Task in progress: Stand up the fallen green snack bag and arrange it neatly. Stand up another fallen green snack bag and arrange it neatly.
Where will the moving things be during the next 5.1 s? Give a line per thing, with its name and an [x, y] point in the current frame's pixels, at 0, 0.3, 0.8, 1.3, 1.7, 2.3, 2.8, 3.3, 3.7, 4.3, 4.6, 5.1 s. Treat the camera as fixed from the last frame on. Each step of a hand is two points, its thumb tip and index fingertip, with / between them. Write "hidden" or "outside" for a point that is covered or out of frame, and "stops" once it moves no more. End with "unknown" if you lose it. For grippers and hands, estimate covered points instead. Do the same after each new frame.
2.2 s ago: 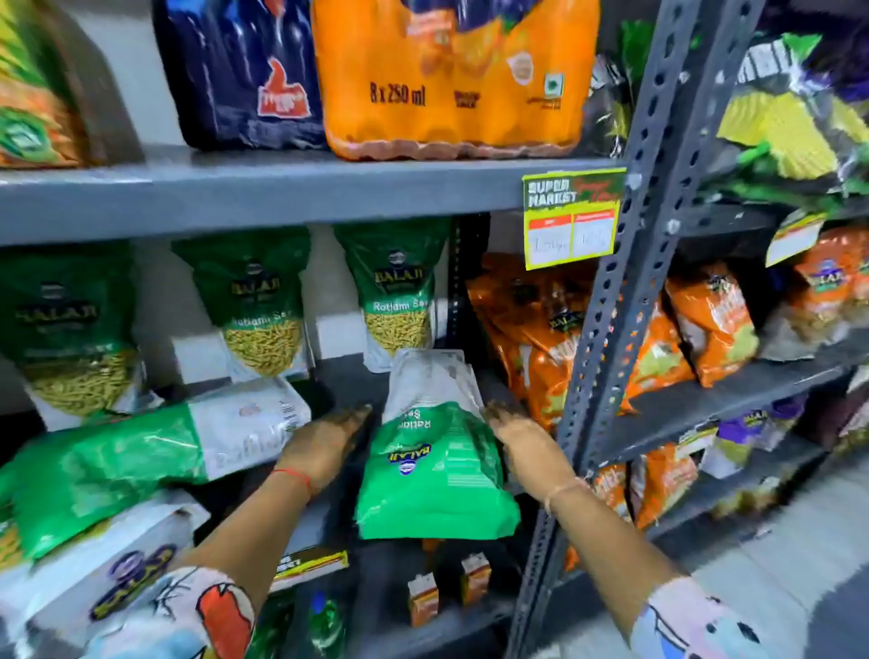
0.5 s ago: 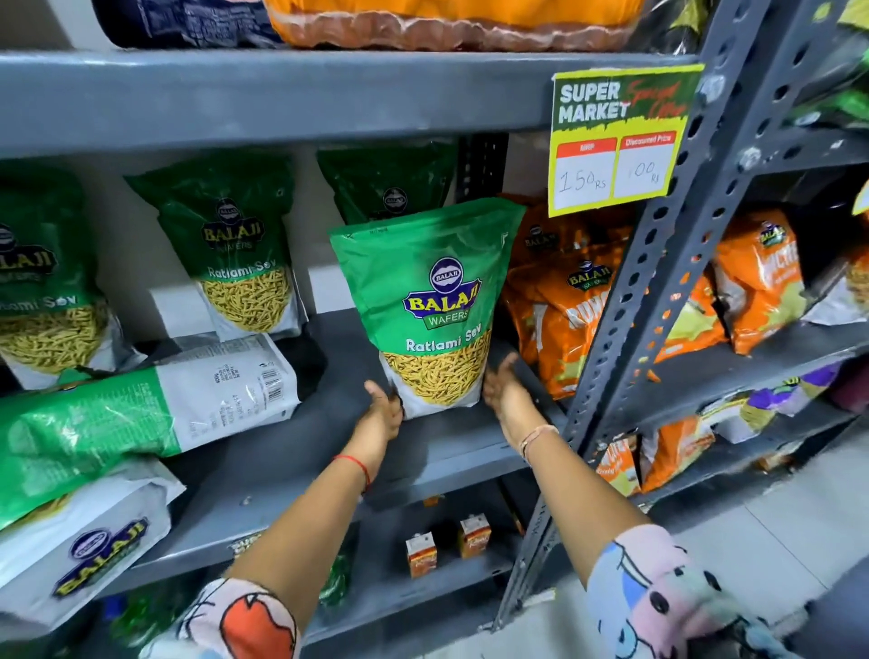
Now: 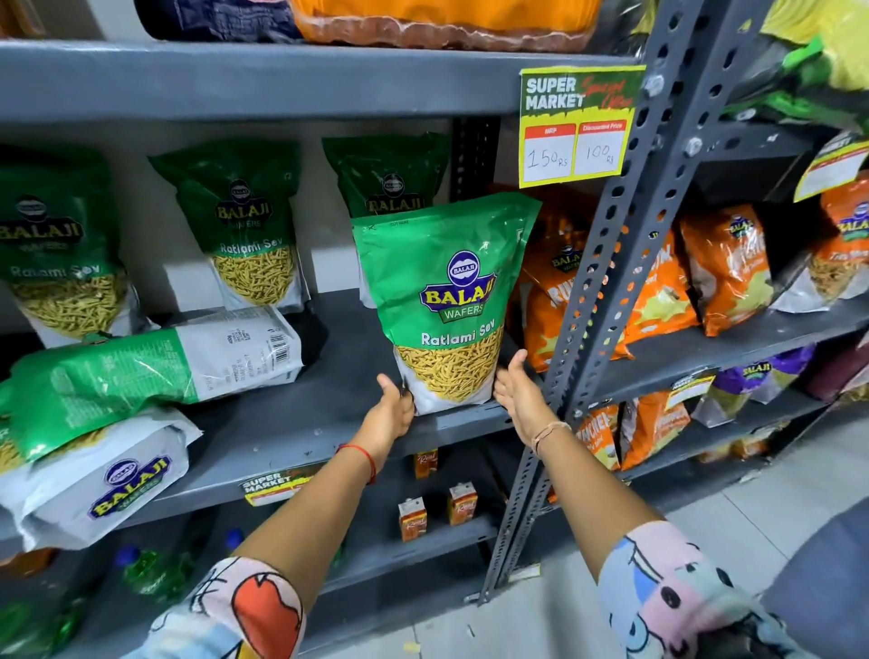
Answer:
green Balaji Ratlami Sev bag: [156, 374] [156, 374] [156, 374] [162, 373] [169, 376] [266, 283] [259, 282] [276, 290] [281, 304] [291, 325] stops
green Balaji Ratlami Sev bag: [75, 469] [75, 469] [75, 469] [75, 469] [75, 469] [75, 469] [75, 469] [75, 469] [75, 469] [75, 469] [75, 469] [58, 435]
right hand: [516, 351]/[495, 366] [506, 357]/[494, 369] [381, 398]/[387, 354] [154, 269]/[179, 296] [158, 290]/[193, 309] [296, 317]/[316, 306] [229, 385]/[293, 340] [281, 371]/[313, 328] [316, 372]/[326, 354] [329, 394]/[331, 377] [325, 403]/[335, 374] [105, 364]/[128, 382]

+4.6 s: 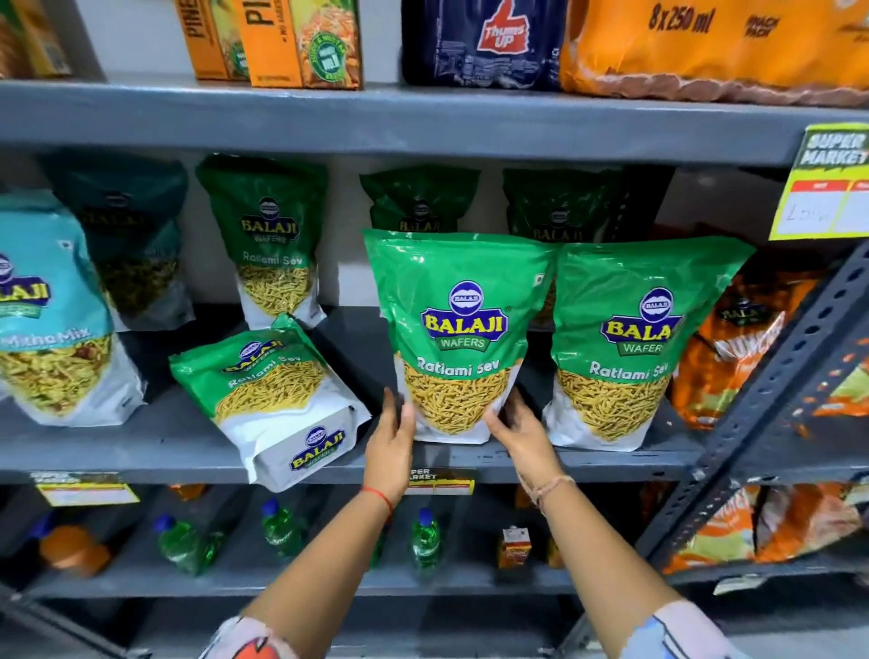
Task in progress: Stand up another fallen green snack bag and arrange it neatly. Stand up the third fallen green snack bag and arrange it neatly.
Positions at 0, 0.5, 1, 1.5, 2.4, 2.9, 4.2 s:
green Balaji Ratlami Sev bag: [269, 397] [273, 394] [278, 353] [311, 305] [313, 333] [265, 335] [230, 330]
left hand: [410, 403]/[394, 385] [252, 397]/[255, 423] [282, 395]/[279, 377] [293, 377]/[279, 352] [286, 423]/[272, 403] [231, 429]/[219, 400] [136, 346]/[145, 336]
right hand: [482, 415]/[489, 389] [316, 343]/[323, 361] [311, 339]/[324, 367] [332, 351]/[353, 329] [326, 420]/[339, 404] [286, 428]/[295, 407] [265, 335]/[295, 307]

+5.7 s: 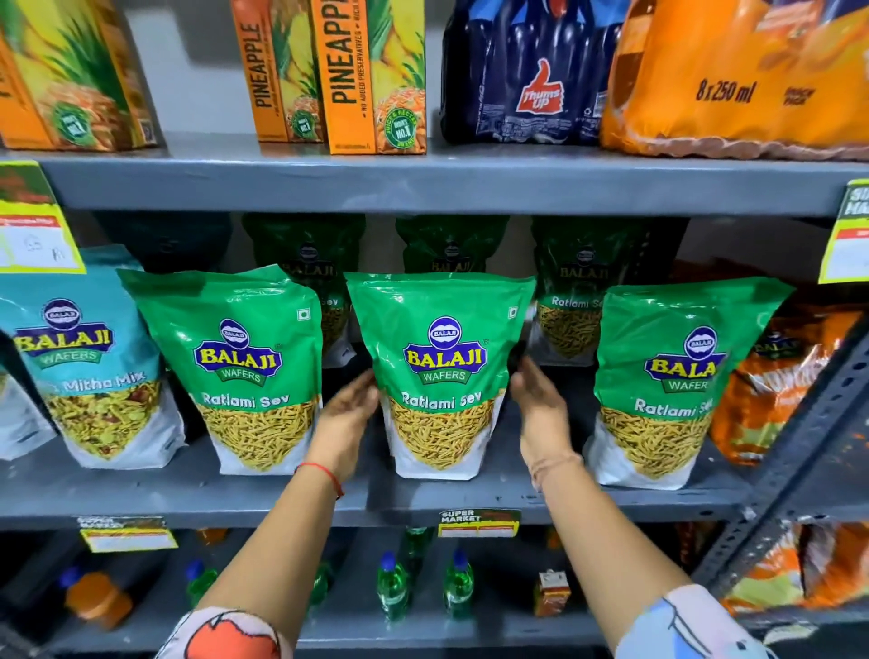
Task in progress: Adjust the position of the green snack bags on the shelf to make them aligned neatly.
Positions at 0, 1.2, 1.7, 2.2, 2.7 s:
green Balaji Ratlami Sev bag: [672, 383] [672, 383] [652, 384] [611, 377] [614, 376]
left hand: [378, 397]/[377, 372] [380, 423]/[389, 447] [617, 470]/[566, 423] [631, 462]/[569, 420] [554, 352]/[546, 346]
right hand: [504, 381]/[519, 360] [534, 457]/[539, 437] [674, 463]/[700, 423] [629, 463]/[633, 425] [706, 331]/[704, 325]

